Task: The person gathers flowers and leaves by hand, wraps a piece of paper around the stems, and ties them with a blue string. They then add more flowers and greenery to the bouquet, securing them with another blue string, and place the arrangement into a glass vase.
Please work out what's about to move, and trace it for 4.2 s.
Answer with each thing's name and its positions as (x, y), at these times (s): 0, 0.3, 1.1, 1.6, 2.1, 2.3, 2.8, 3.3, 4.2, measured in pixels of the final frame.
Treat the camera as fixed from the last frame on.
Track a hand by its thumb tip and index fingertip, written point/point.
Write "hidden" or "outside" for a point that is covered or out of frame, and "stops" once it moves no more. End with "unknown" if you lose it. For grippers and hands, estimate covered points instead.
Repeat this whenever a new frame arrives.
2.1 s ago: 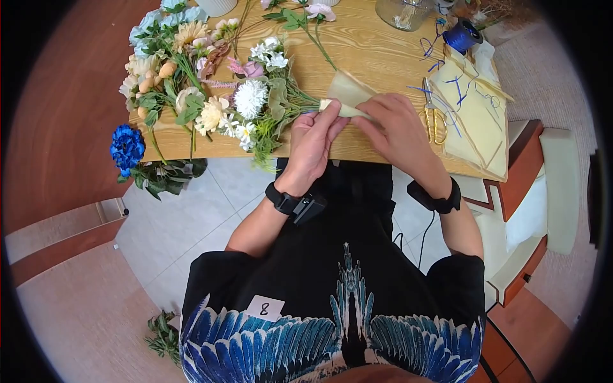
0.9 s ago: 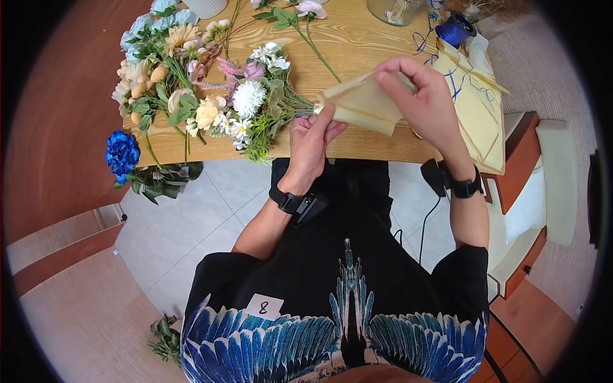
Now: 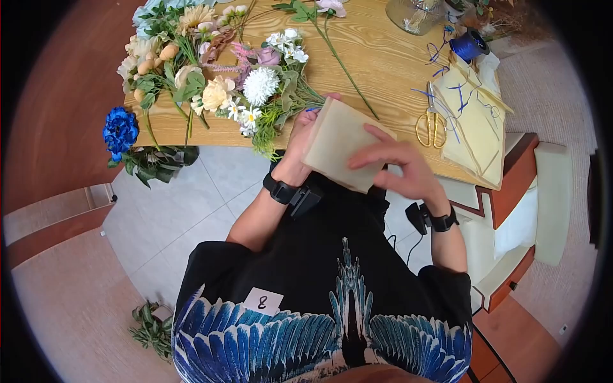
bouquet of white, peach and pink flowers: (264, 91) (267, 92) (267, 91) (263, 87) (258, 76) (258, 81) (266, 90) stops
cream wrapping paper sheet: (345, 144) (352, 148) (353, 145) (351, 138) (370, 109) (376, 101) (383, 104) (363, 115) (362, 128)
left hand: (332, 109)/(337, 98) (335, 109)/(340, 105) (346, 120)/(348, 118) (335, 101)/(344, 110) (328, 88)/(343, 94) (331, 92)/(345, 97) (339, 101)/(351, 104) (336, 103)/(343, 91) (347, 107)/(353, 99)
right hand: (370, 159)/(363, 156) (364, 117)/(360, 122) (361, 122)/(366, 125) (368, 139)/(368, 121) (385, 120)/(387, 106) (396, 106)/(398, 90) (429, 84)/(412, 77) (386, 133)/(376, 118) (374, 155)/(376, 131)

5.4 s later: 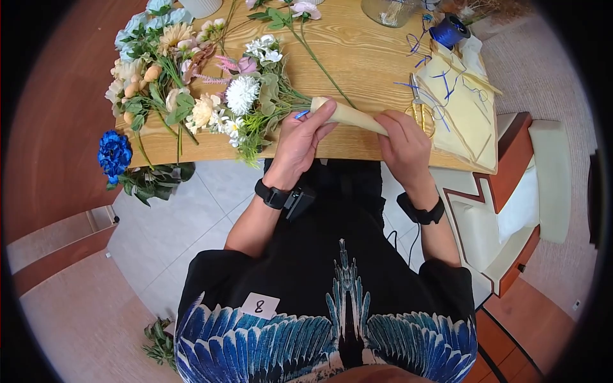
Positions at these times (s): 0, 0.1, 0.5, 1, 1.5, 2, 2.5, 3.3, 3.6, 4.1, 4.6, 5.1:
left hand: (326, 105)/(333, 102) (327, 106)/(333, 103) (325, 108)/(333, 106) (329, 115)/(338, 112) (325, 108)/(335, 107) (324, 104)/(335, 101) (322, 99)/(335, 100) (301, 97)/(329, 95) (303, 99)/(331, 99) (308, 98)/(332, 100) (305, 95)/(325, 98) (303, 95)/(325, 98)
right hand: (383, 130)/(379, 115) (385, 129)/(381, 116) (383, 119)/(373, 118) (373, 118)/(364, 120) (371, 116)/(366, 114) (376, 124)/(373, 114) (386, 145)/(397, 123) (388, 118)/(394, 99) (383, 119)/(387, 98) (385, 117)/(391, 96) (376, 125)/(385, 105) (385, 114)/(383, 105)

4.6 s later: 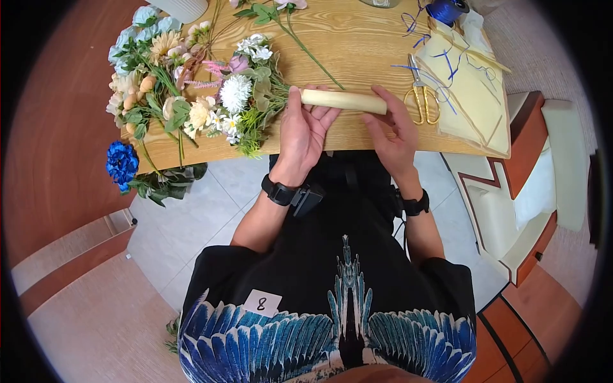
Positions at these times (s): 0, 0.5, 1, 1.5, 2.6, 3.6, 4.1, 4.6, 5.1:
blue string: (459, 63) (459, 63) (459, 63) (459, 63) (459, 63) (459, 63) (464, 64) (451, 61) (325, 206)
blue string: (429, 77) (429, 77) (429, 77) (429, 77) (432, 76) (445, 95) stops
left hand: (293, 89)/(315, 89) (290, 89)/(314, 89) (292, 89)/(314, 90) (315, 95)/(323, 88) (323, 105)/(319, 95) (323, 107)/(320, 95) (322, 104)/(320, 93) stops
right hand: (369, 113)/(377, 91) (379, 101)/(376, 91) (377, 107)/(381, 87) (369, 99)/(364, 94) (437, 88)/(437, 86) (473, 79)/(470, 78) (465, 50)/(470, 58) (453, 59)/(447, 58) (333, 187)/(335, 187)

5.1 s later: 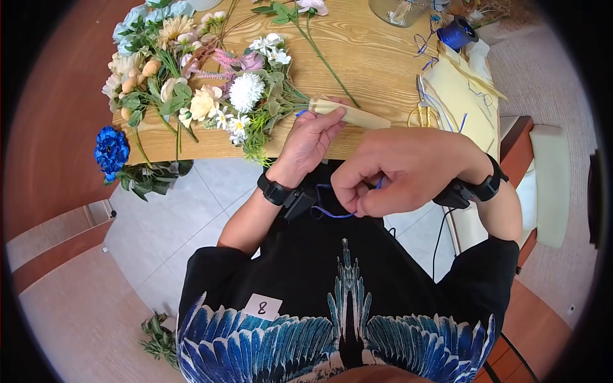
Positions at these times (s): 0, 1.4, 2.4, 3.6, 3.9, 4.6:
blue string: (347, 214) (355, 119) (347, 112) (344, 118) (331, 110) (337, 112)
left hand: (337, 110)/(340, 102) (336, 108)/(342, 101) (336, 109)/(342, 102) (322, 101)/(335, 102) (323, 101)/(333, 100) (329, 108)/(333, 105)
right hand: (362, 198)/(362, 197) (360, 98)/(356, 93) (360, 88)/(353, 90) (344, 102)/(344, 97) (334, 95)/(332, 94) (335, 95)/(333, 90)

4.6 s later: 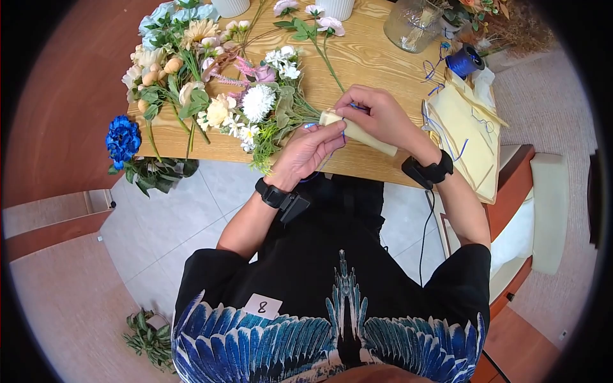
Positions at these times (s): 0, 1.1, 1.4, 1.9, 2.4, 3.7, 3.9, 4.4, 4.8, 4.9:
bouquet of white, peach and pink flowers: (264, 105) (260, 103) (259, 95) (259, 88) (260, 82) (264, 80) (262, 82) (266, 78) (264, 62) (264, 66)
cream wrapping paper sheet: (360, 133) (363, 126) (364, 106) (364, 98) (363, 104) (365, 126) (366, 123) (371, 100) (371, 90) (368, 92)
blue string: (344, 129) (345, 121) (344, 119) (345, 115) (345, 115) (353, 107) (353, 106) (351, 107) (345, 101) (345, 102)
left hand: (337, 125)/(341, 122) (339, 118)/(345, 116) (340, 101)/(343, 98) (343, 94)/(339, 94) (346, 99)/(342, 91) (341, 114)/(345, 113) (341, 114)/(346, 112) (344, 92)/(347, 85) (352, 81)/(351, 75) (350, 82)/(347, 77)
right hand: (344, 112)/(342, 108) (364, 107)/(360, 105) (351, 121)/(349, 115) (354, 138)/(353, 133) (357, 124)/(349, 129) (364, 56)/(371, 66) (368, 54)/(375, 63) (380, 87)/(377, 94) (361, 110)/(355, 117) (355, 113)/(352, 118)

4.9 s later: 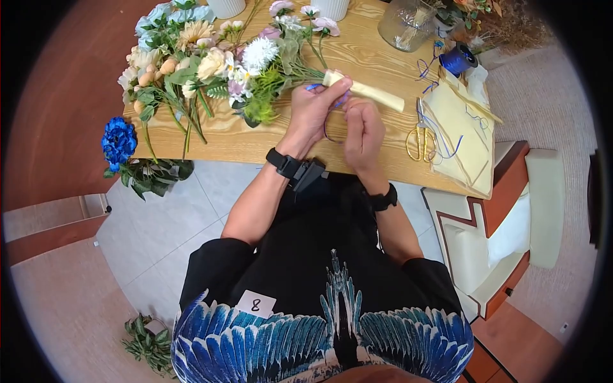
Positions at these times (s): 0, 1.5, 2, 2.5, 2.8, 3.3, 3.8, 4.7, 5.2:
bouquet of white, peach and pink flowers: (262, 65) (260, 76) (260, 80) (255, 84) (257, 82) (254, 88) (255, 88) (268, 84) (267, 79)
cream wrapping paper sheet: (365, 90) (358, 114) (360, 109) (362, 99) (362, 96) (365, 108) (365, 113) (354, 128) (345, 130)
blue string: (342, 100) (345, 103) (347, 97) (346, 99) (347, 99) (348, 103) (354, 95) (350, 109) (350, 102)
left hand: (347, 80)/(344, 75) (340, 101)/(341, 96) (339, 95)/(341, 92) (341, 89)/(340, 87) (342, 87)/(340, 83) (341, 96)/(336, 88) (346, 100)/(341, 91) (343, 116)/(339, 111) (335, 117)/(330, 110)
right hand: (353, 110)/(349, 115) (359, 78)/(352, 84) (373, 91)/(362, 89) (339, 113)/(339, 108) (351, 117)/(343, 114) (352, 126)/(343, 124) (362, 95)/(355, 97) (355, 106)/(349, 112) (345, 112)/(340, 115)

